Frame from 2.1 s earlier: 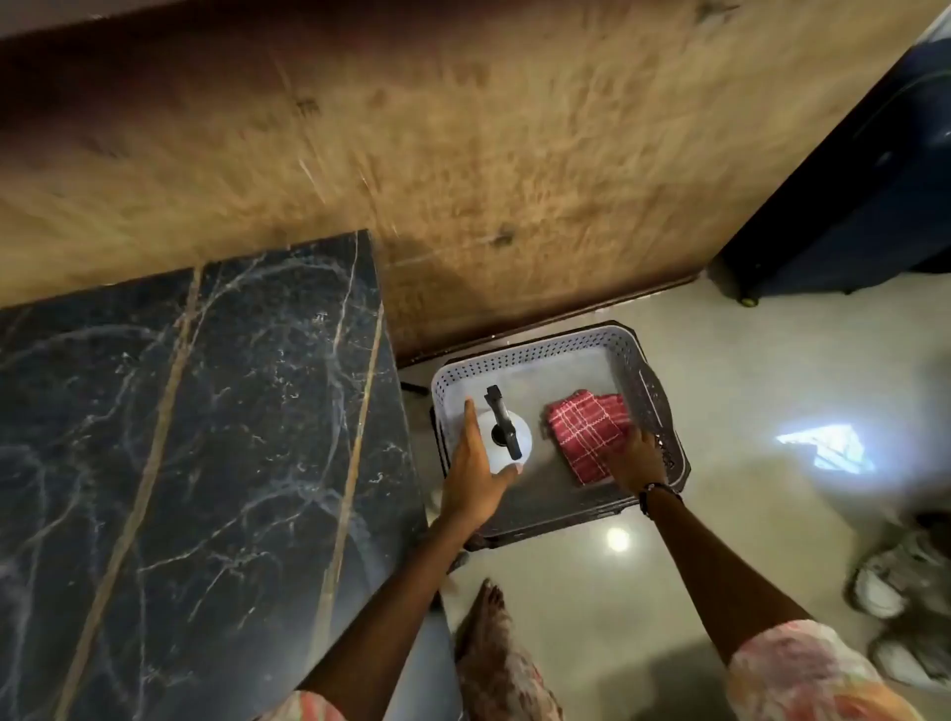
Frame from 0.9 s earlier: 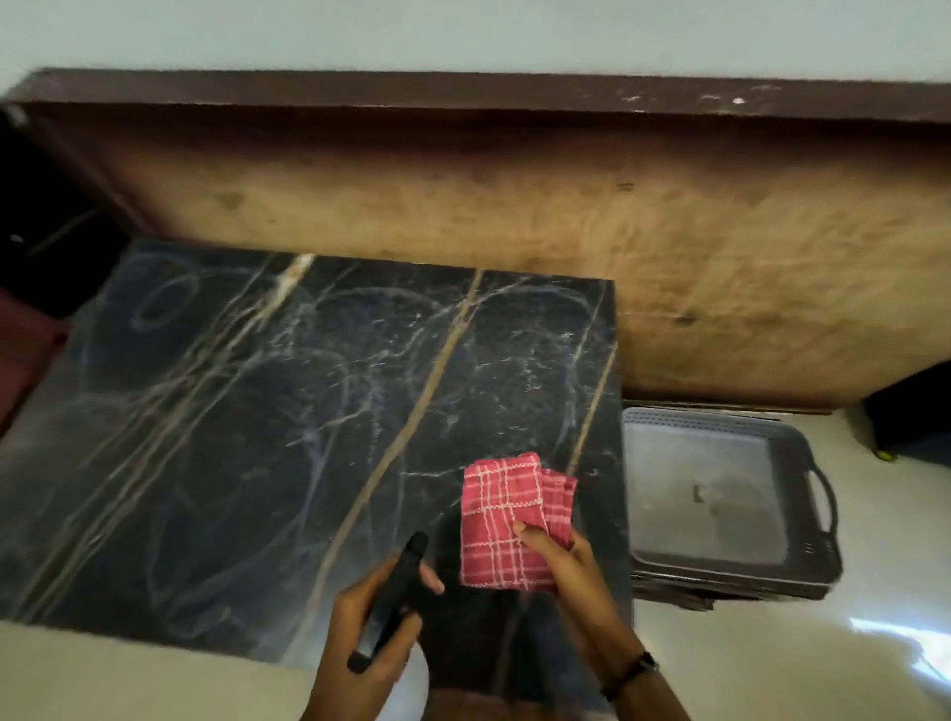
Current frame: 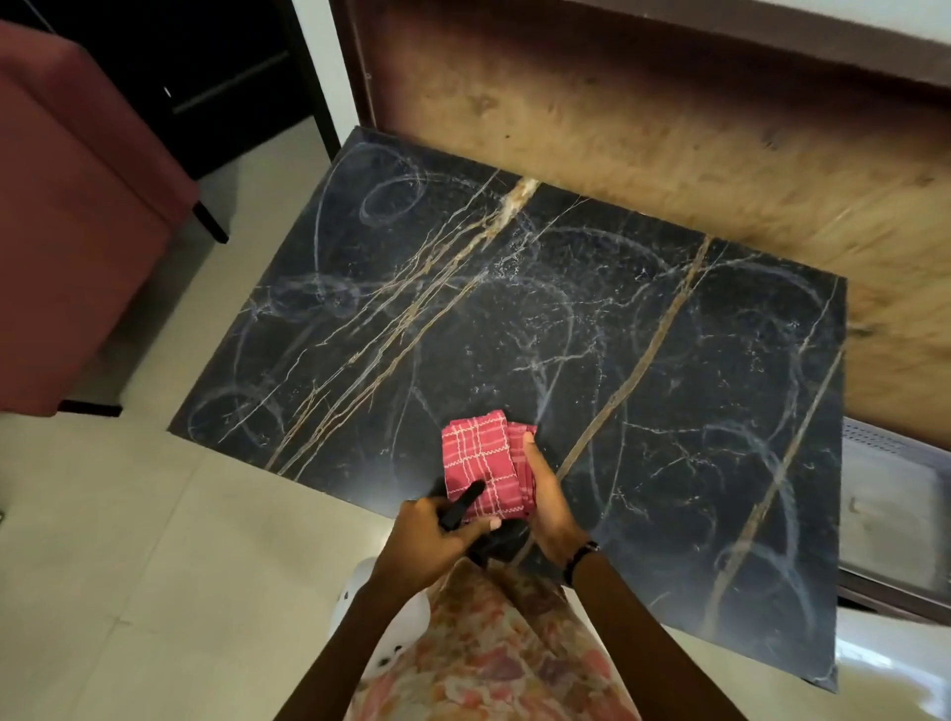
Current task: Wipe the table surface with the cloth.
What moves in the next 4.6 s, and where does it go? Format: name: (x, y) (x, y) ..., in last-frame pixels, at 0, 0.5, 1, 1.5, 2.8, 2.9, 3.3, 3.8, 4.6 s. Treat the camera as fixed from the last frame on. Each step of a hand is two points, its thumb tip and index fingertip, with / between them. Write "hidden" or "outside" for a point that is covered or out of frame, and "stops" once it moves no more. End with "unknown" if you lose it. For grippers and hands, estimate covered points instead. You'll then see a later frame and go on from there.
red checked cloth: (489, 464) (492, 468) (491, 466) (449, 444) (266, 390) (252, 403) (296, 374) (291, 390) (313, 317)
white spray bottle with black trigger: (398, 587) (395, 584) (397, 591) (345, 554) (39, 461) (39, 456) (54, 452) (27, 425) (77, 371)
left hand: (498, 520)/(476, 507) (476, 496)/(457, 493) (495, 513)/(479, 515) (429, 466)/(423, 469) (109, 381)/(90, 371) (108, 377)/(90, 364) (101, 371)/(110, 343) (94, 349)/(92, 343) (135, 298)/(136, 284)
right hand: (525, 439)/(489, 447) (537, 438)/(497, 446) (539, 430)/(496, 439) (500, 407)/(455, 418) (235, 413)/(259, 376) (220, 431)/(239, 395) (268, 398)/(287, 362) (269, 418)/(282, 374) (288, 338)/(306, 309)

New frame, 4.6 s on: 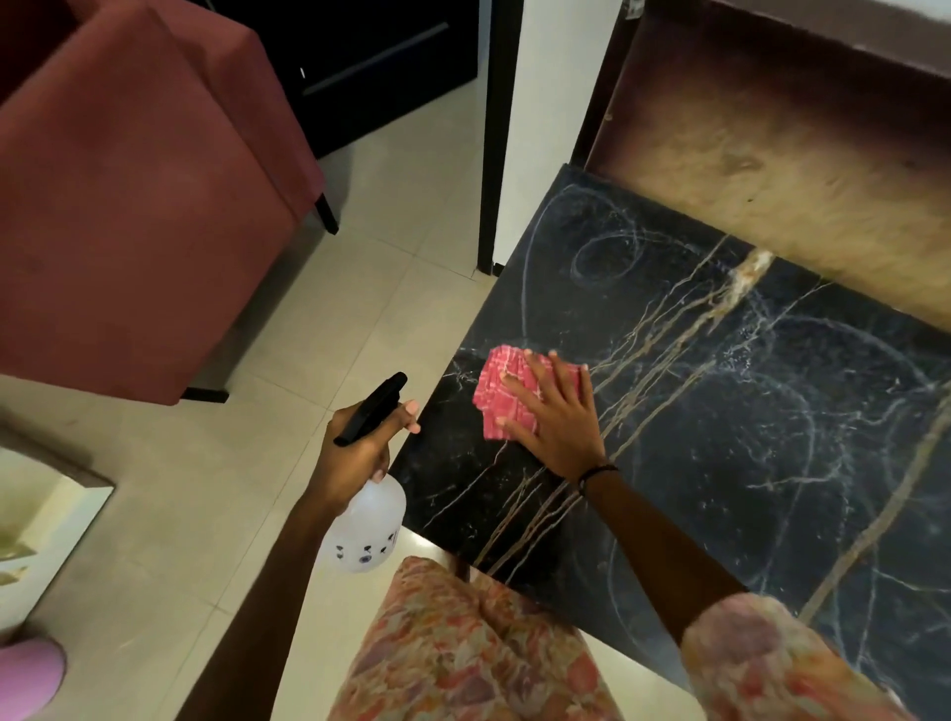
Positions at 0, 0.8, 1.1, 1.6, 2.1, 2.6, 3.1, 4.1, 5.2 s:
red checked cloth: (519, 391) (518, 323) (498, 375) (518, 296) (561, 258) (587, 258) (597, 255) (625, 211) (737, 283)
white spray bottle with black trigger: (364, 495) (411, 423) (433, 407) (463, 376) (497, 325) (502, 325) (504, 326) stops
left hand: (412, 402)/(419, 390) (451, 335)/(452, 324) (474, 325)/(475, 320) (511, 298)/(504, 316) (544, 249)/(536, 271) (539, 274)/(534, 262) (529, 272)/(530, 263) (532, 276)/(538, 267) (540, 287)/(554, 272)
right hand: (502, 419)/(511, 380) (508, 348)/(514, 313) (491, 403)/(488, 366) (498, 323)/(502, 290) (546, 277)/(555, 251) (579, 273)/(586, 247) (588, 272)/(594, 244) (606, 224)/(621, 205) (717, 295)/(738, 275)

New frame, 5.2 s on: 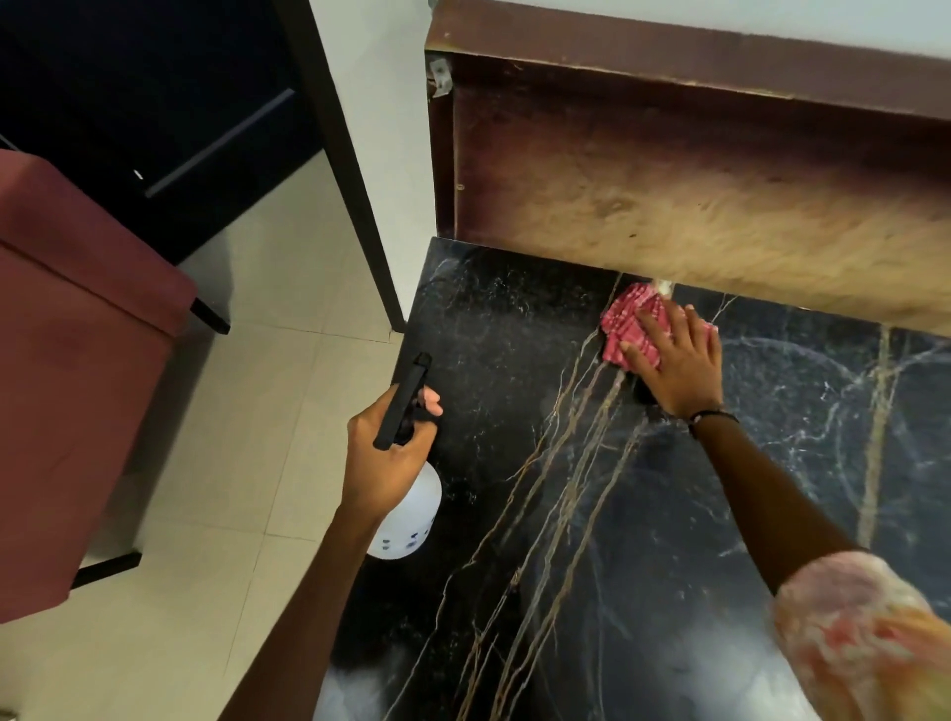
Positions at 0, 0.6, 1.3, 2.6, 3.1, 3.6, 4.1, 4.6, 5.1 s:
red checked cloth: (643, 327) (682, 350) (715, 371) (642, 433) (566, 552) (535, 527) (673, 477) (721, 579) (674, 683)
white spray bottle with black trigger: (401, 483) (468, 489) (544, 531) (462, 625) (436, 644) (443, 672) outside outside outside
left hand: (426, 418)/(435, 401) (489, 421)/(506, 407) (549, 457)/(574, 442) (497, 546)/(513, 528) (474, 565)/(495, 560) (494, 587)/(513, 582) (526, 665)/(556, 664) outside/(600, 717) outside
right hand: (628, 347)/(643, 314) (676, 374)/(674, 337) (710, 395)/(705, 355) (634, 459)/(633, 413) (556, 593)/(554, 531) (511, 562)/(515, 505) (650, 504)/(658, 452) (711, 615)/(705, 553) outside/(657, 656)

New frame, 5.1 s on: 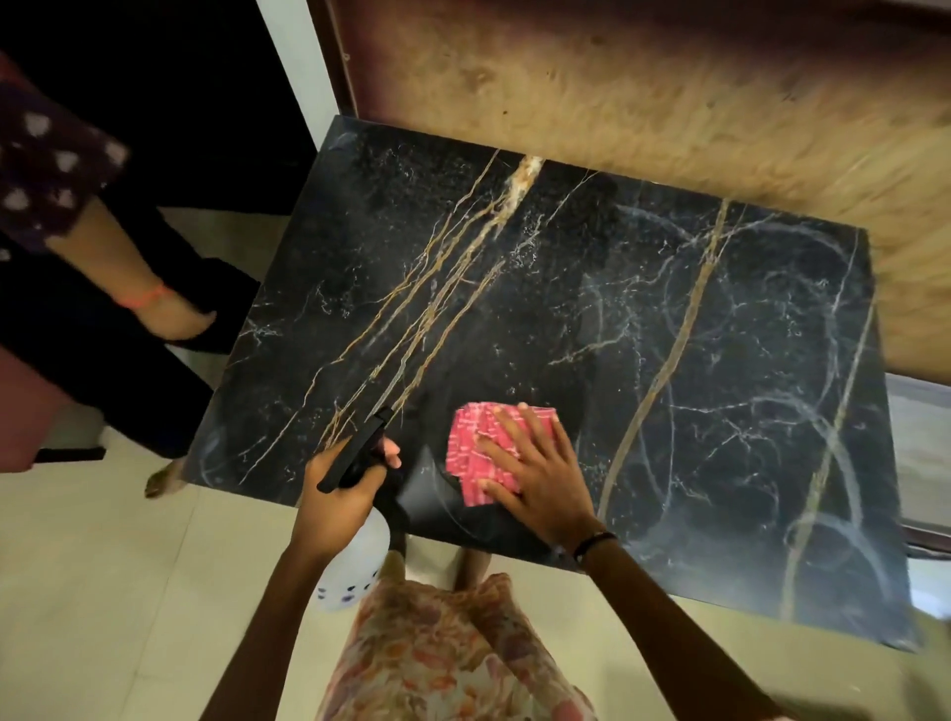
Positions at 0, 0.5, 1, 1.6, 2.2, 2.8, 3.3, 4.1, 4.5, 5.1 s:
red checked cloth: (493, 449) (439, 460) (404, 405) (401, 411) (493, 483) (577, 526) (584, 548) (699, 533) (606, 445) (625, 360)
white spray bottle with black trigger: (351, 534) (325, 581) (275, 599) (214, 597) (269, 595) (427, 612) (493, 624) (553, 598) (559, 533) (553, 446)
left hand: (380, 466)/(397, 456) (346, 509)/(365, 497) (306, 524)/(320, 511) (253, 525)/(270, 511) (314, 520)/(326, 507) (450, 533)/(470, 521) (511, 544)/(530, 537) (570, 525)/(597, 522) (587, 471)/(607, 470) (583, 394)/(601, 389)
right hand: (483, 480)/(485, 433) (428, 494)/(428, 447) (387, 436)/(398, 393) (378, 440)/(395, 399) (485, 509)/(488, 463) (573, 564)/(563, 513) (580, 586)/(568, 532) (695, 567)/(686, 514) (595, 476)/(592, 434) (614, 382)/(614, 349)

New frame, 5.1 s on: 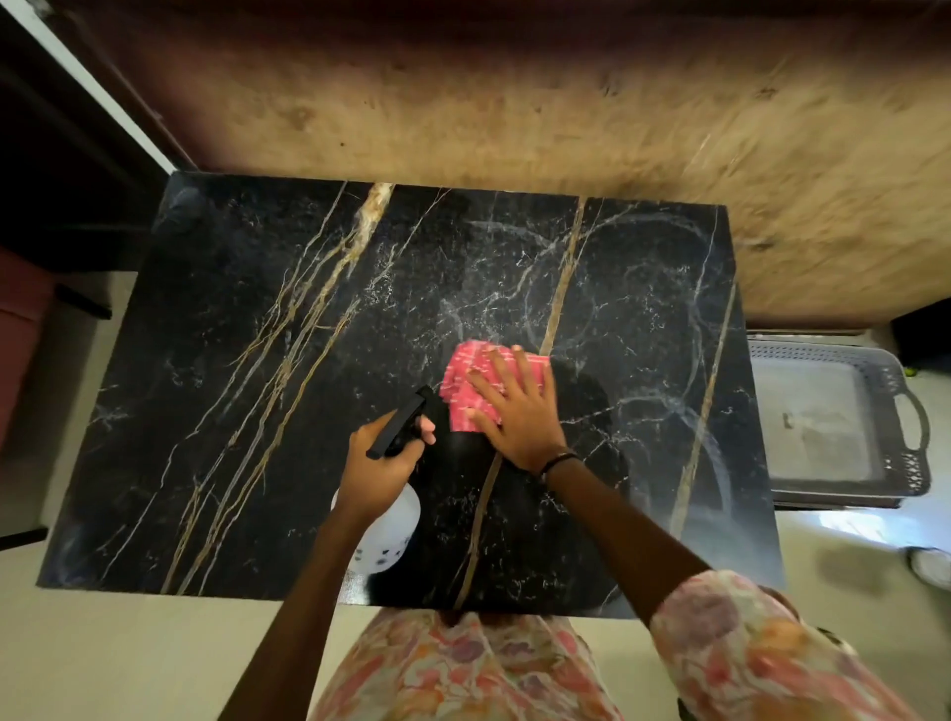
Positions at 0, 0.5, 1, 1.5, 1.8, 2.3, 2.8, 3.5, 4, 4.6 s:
red checked cloth: (486, 384) (533, 356) (484, 372) (437, 293) (520, 284) (472, 261) (452, 195) (521, 205) (605, 222) (642, 234)
white spray bottle with black trigger: (382, 502) (377, 444) (369, 400) (375, 357) (381, 332) (389, 284) (391, 287) (401, 285) (489, 298) (548, 294)
left hand: (415, 441)/(430, 433) (406, 387)/(423, 377) (399, 347)/(417, 340) (405, 308)/(415, 307) (413, 284)/(428, 275) (424, 243)/(431, 236) (423, 241)/(435, 234) (435, 241)/(451, 232) (512, 249)/(529, 241) (570, 247)/(585, 241)
right hand: (474, 409)/(477, 373) (525, 379)/(524, 345) (486, 400)/(473, 361) (426, 319)/(430, 293) (512, 306)/(515, 277) (466, 283)/(463, 257) (441, 217)/(442, 185) (504, 224)/(513, 196) (594, 240)/(597, 217) (634, 252)/(632, 228)

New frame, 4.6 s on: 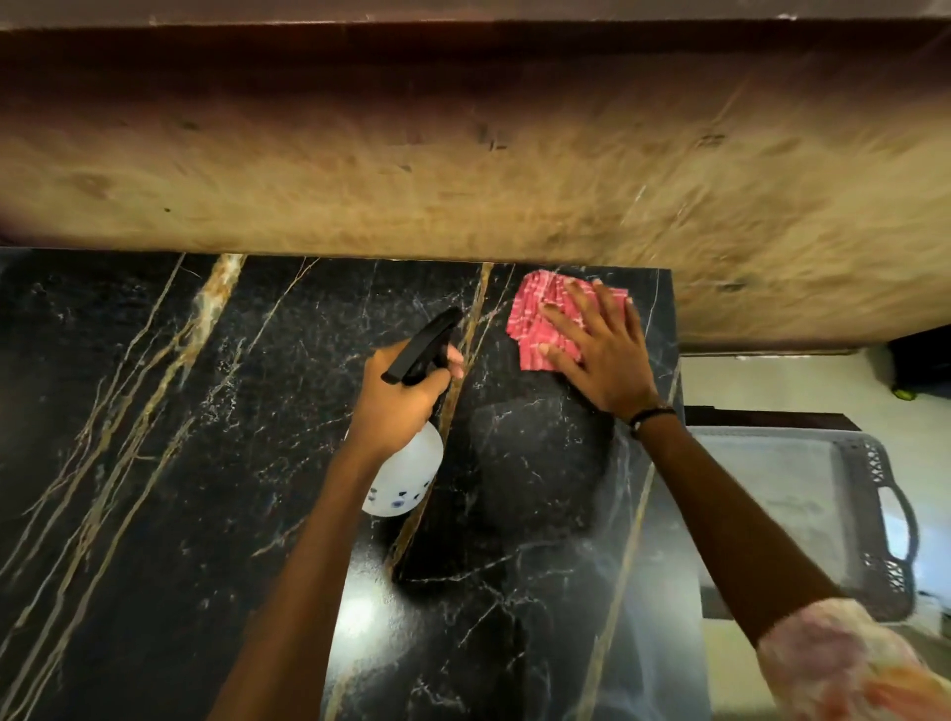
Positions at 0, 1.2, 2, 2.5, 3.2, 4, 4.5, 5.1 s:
red checked cloth: (557, 318) (591, 363) (651, 391) (631, 499) (586, 502) (613, 502) (563, 649) (501, 691)
white spray bottle with black trigger: (403, 440) (415, 447) (450, 577) (441, 646) (425, 689) outside outside outside
left hand: (437, 368)/(457, 361) (442, 379)/(463, 371) (489, 494)/(512, 493) (478, 559)/(497, 556) (462, 597)/(479, 586) (479, 654)/(496, 652) outside outside
right hand: (544, 345)/(548, 305) (574, 393)/(585, 352) (633, 416)/(641, 379) (625, 538)/(619, 480) (582, 538)/(572, 483) (603, 536)/(599, 482) (565, 689)/(550, 629) outside/(471, 673)

